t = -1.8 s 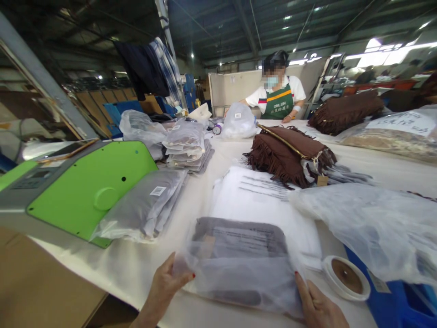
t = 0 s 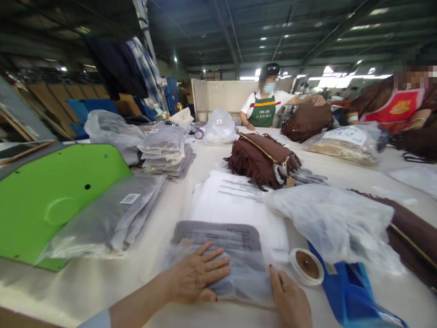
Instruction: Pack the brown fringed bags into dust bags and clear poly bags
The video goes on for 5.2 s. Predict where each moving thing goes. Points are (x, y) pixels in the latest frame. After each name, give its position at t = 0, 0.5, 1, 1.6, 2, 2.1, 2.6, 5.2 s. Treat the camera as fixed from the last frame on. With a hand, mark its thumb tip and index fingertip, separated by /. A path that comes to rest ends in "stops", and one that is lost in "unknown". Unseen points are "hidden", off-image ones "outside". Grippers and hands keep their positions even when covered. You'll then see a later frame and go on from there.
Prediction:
left hand: (214, 305)/(231, 273) (217, 301)/(236, 282) (211, 296)/(230, 283) (215, 300)/(234, 285) (212, 305)/(231, 282) (212, 306)/(230, 282) (211, 303)/(229, 279) (173, 253)/(169, 247)
right hand: (270, 271)/(269, 285) (320, 294)/(318, 290) (392, 302)/(377, 313) outside (266, 287)/(272, 299) (257, 271)/(261, 280) (249, 247)/(253, 242) unknown

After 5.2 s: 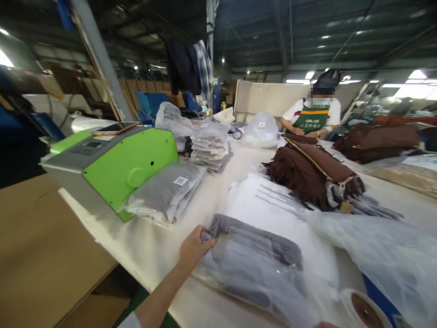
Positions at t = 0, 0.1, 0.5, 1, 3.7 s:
brown bag packed in clear poly bag: (251, 266) (242, 260) (232, 252) (227, 254) (162, 185)
left hand: (211, 238)/(208, 232) (210, 239)/(208, 233) (209, 239)/(208, 233) (207, 240)/(208, 234) (195, 184)/(194, 170)

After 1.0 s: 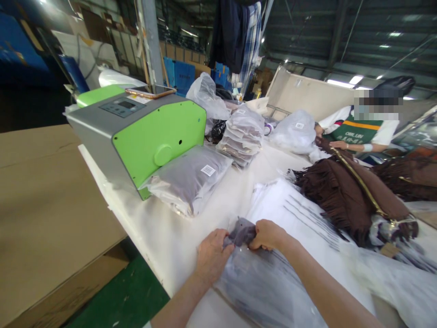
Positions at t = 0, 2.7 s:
brown bag packed in clear poly bag: (265, 281) (202, 176)
left hand: (229, 244)/(229, 237) (225, 178)/(226, 162)

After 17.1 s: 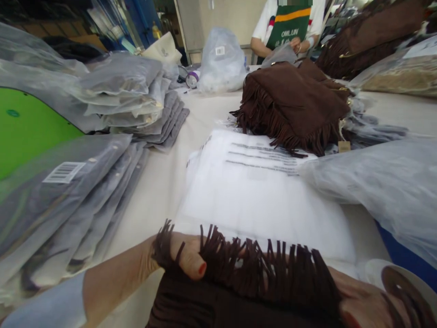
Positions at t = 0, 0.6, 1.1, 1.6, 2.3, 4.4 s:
brown fringed bag with gold zipper: (246, 296) (247, 314) stops
translucent white bag with printed text: (263, 196) (263, 196) (263, 196) (255, 200) (250, 199) (260, 229)

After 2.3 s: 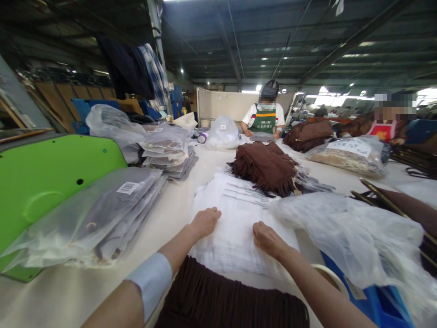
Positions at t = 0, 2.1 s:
left hand: (214, 219)/(218, 221) (191, 228)/(190, 231)
right hand: (251, 235)/(253, 234) (301, 266)/(301, 262)

